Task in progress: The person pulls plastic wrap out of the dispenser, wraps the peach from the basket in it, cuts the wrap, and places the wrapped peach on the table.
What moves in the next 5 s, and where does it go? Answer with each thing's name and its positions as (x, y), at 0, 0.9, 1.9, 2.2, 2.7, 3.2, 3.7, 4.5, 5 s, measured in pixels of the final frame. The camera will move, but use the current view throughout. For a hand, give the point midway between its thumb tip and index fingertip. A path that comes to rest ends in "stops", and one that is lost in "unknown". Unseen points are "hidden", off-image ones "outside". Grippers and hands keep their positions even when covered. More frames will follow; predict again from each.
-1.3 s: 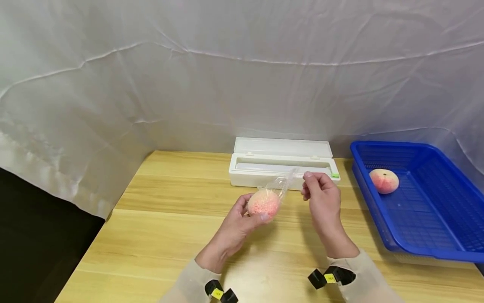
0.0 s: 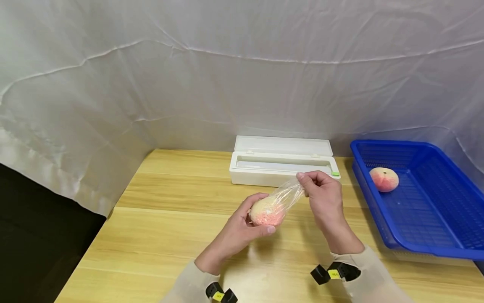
pink peach in clear plastic wrap: (267, 211) (260, 207) (266, 212) (270, 216) (269, 220) (268, 224) (267, 227) (260, 214) (263, 219)
left hand: (272, 210) (265, 205) (270, 210) (273, 213) (273, 213) (272, 218) (269, 221) (270, 211) (271, 216)
right hand: (300, 177) (293, 189) (284, 182) (275, 191) (277, 194) (281, 197) (273, 204) (270, 213) (276, 213)

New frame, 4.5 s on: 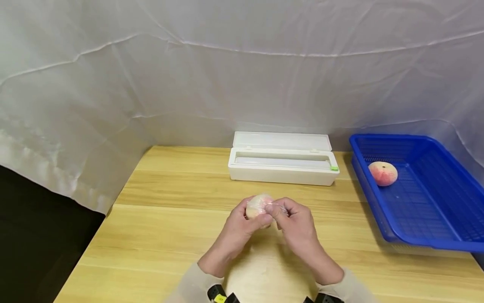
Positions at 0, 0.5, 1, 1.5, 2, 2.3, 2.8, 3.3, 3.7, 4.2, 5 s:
pink peach in clear plastic wrap: (259, 209) (262, 214) (265, 213) (267, 219) (268, 211) (268, 213) (268, 212) (269, 209) stops
left hand: (270, 206) (270, 212) (273, 209) (271, 193) (268, 193) (270, 195) (271, 192) (270, 190) (269, 189) stops
right hand: (269, 208) (276, 208) (272, 198) (269, 199) (267, 198) (271, 197) (271, 194) (273, 191) (273, 190) (269, 190) (266, 189)

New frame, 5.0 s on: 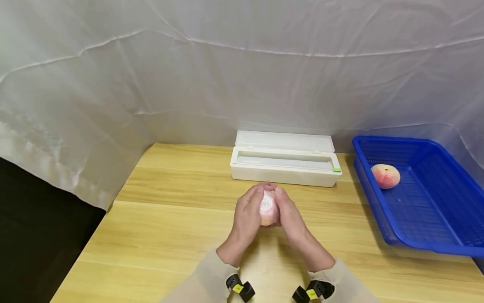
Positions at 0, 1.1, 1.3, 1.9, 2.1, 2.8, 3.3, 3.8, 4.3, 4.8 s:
pink peach in clear plastic wrap: (268, 208) (271, 210) (265, 207) (260, 205) (259, 205) (268, 215) (269, 210) (268, 206) (259, 203) (266, 199)
left hand: (269, 189) (276, 188) (270, 190) (262, 187) (262, 186) (269, 193) (266, 180) (274, 187) (260, 186) (262, 182)
right hand: (269, 189) (270, 196) (272, 192) (267, 197) (266, 197) (265, 196) (269, 193) (271, 188) (259, 202) (268, 195)

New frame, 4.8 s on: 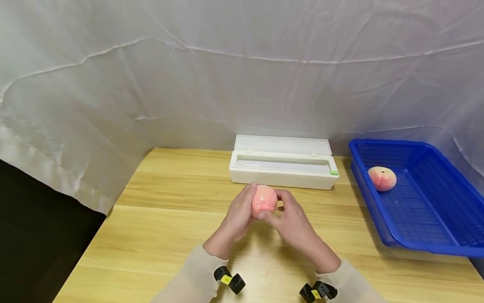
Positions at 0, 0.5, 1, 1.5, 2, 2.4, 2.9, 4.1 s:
pink peach in clear plastic wrap: (264, 202) (272, 203) (272, 202) (280, 200) (268, 194) (270, 195) (265, 194) (260, 189)
left hand: (261, 185) (271, 190) (278, 202) (275, 201) (271, 194) (271, 195) (266, 194) (263, 191)
right hand: (266, 198) (276, 185) (281, 185) (287, 178) (271, 187) (272, 188) (274, 186) (278, 183)

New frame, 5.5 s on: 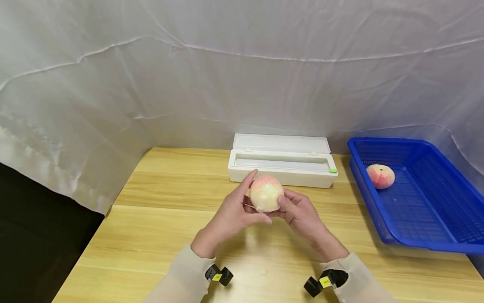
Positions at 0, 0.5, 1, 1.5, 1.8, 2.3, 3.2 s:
pink peach in clear plastic wrap: (266, 194) (264, 200) (265, 202) (264, 193) (268, 192) (255, 197) (184, 195)
left hand: (266, 193) (264, 196) (255, 184) (256, 186) (260, 191) (252, 193) (183, 192)
right hand: (272, 193) (268, 197) (272, 198) (270, 193) (271, 193) (266, 195) (280, 207)

